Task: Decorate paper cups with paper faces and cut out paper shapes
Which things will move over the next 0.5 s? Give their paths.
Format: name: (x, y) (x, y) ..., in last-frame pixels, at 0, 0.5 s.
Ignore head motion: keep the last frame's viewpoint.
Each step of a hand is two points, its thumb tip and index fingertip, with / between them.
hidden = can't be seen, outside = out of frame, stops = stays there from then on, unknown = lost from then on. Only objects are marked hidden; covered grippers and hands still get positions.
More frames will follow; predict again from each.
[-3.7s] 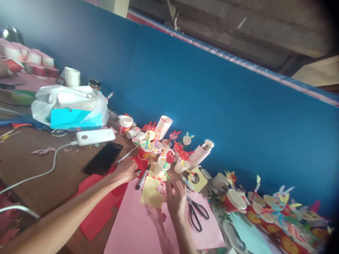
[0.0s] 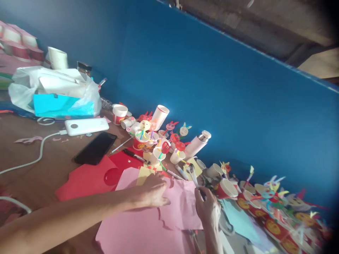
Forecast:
black-handled scissors: (200, 189) (210, 194)
smaller cut pink paper sheet: (181, 205) (183, 182)
left hand: (168, 203)/(165, 197) (170, 171)/(170, 172)
right hand: (197, 190)/(197, 189) (208, 192)/(208, 191)

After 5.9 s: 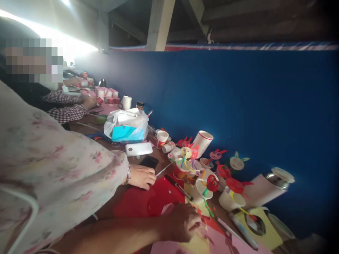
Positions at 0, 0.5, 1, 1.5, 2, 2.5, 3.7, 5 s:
white and purple glue pen: hidden hidden outside outside outside (226, 253) (218, 235) (217, 244)
left hand: (197, 227)/(196, 228) (198, 225)/(200, 229) (197, 220)/(201, 213) (211, 240)/(213, 228) (208, 231)/(208, 222) (202, 219)/(198, 223) (203, 233)/(203, 234) (207, 236)/(206, 234)

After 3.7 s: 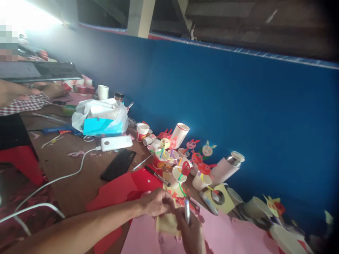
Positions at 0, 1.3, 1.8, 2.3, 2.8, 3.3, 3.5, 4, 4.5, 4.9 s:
white and purple glue pen: (187, 210) (186, 217) (178, 219) (179, 218) (202, 216) outside outside outside (196, 251) (196, 240)
smartphone with a pale back: (118, 165) (118, 165) (125, 158) (130, 155) (146, 152) (227, 244) (233, 237) (231, 235) stops
light red paper sheet: (112, 199) (112, 199) (112, 199) (112, 199) (112, 199) (112, 199) (112, 199) (112, 199) (111, 185) (109, 189)
left hand: (175, 211)/(175, 212) (177, 212)/(177, 211) (133, 166)/(130, 163) (134, 157)/(131, 159) (149, 155)/(144, 156) outside (232, 250)/(237, 253) (159, 201)/(159, 200) (130, 200)/(130, 183) (146, 196)/(148, 191)
right hand: (178, 209)/(176, 218) (179, 212)/(178, 223) (173, 215)/(173, 225) (174, 215)/(173, 224) (197, 213)/(192, 209) outside outside (221, 241)/(217, 238) (193, 239)/(189, 239) (191, 233)/(185, 231)

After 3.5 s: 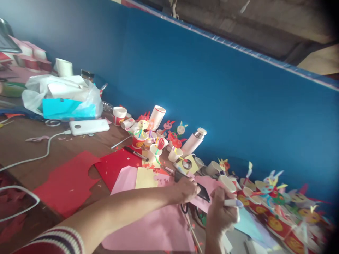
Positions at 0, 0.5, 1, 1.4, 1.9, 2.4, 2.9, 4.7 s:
white and purple glue pen: (231, 203) (187, 196) (165, 197) (165, 191) (166, 186) (177, 184) (173, 184) (167, 184)
light red paper sheet: (67, 184) (67, 184) (85, 163) (84, 167) stops
small pink paper cutout: hidden hidden hidden hidden hidden hidden (143, 171) (142, 184)
left hand: (191, 194)/(194, 195) (135, 170)/(136, 170) (108, 174)/(107, 161) (123, 167)/(125, 165) (156, 182)/(153, 186) (142, 184)/(138, 187) (142, 181)/(142, 185) (140, 197)/(143, 195)
right hand: (219, 189)/(215, 192) (181, 186)/(179, 186) (163, 190)/(160, 191) (161, 188)/(157, 188) (158, 185)/(157, 195) (175, 182)/(171, 181) (174, 184)/(173, 176) (163, 182)/(162, 186)

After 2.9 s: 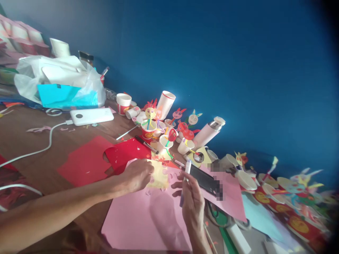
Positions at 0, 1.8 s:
white and purple glue pen: (185, 182) (177, 181)
small pink paper cutout: (150, 165) (150, 179)
left hand: (149, 176)/(150, 180) (148, 193)/(151, 190)
right hand: (186, 182)/(184, 172) (173, 178)/(171, 182)

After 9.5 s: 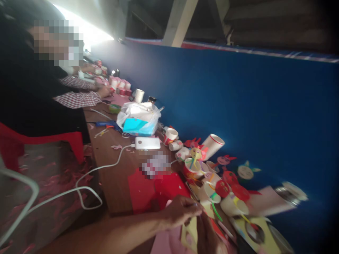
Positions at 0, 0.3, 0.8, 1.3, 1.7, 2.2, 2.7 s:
white and purple glue pen: (204, 208) (198, 212) (198, 210) (203, 209) (203, 214) (201, 215) (212, 217)
small pink paper cutout: hidden (195, 204) (190, 195) (190, 197) (193, 200) stops
left hand: (203, 210)/(203, 215) (199, 199)/(200, 206) (191, 188)/(193, 194) (192, 190)/(193, 198) (193, 192)/(192, 198) (193, 193)/(194, 200) (193, 203)/(194, 204)
right hand: (196, 218)/(197, 209) (198, 219)/(196, 210) (201, 220)/(197, 210) (205, 221)/(200, 211) (206, 220)/(200, 210) (204, 221)/(198, 217) (211, 221)/(210, 227)

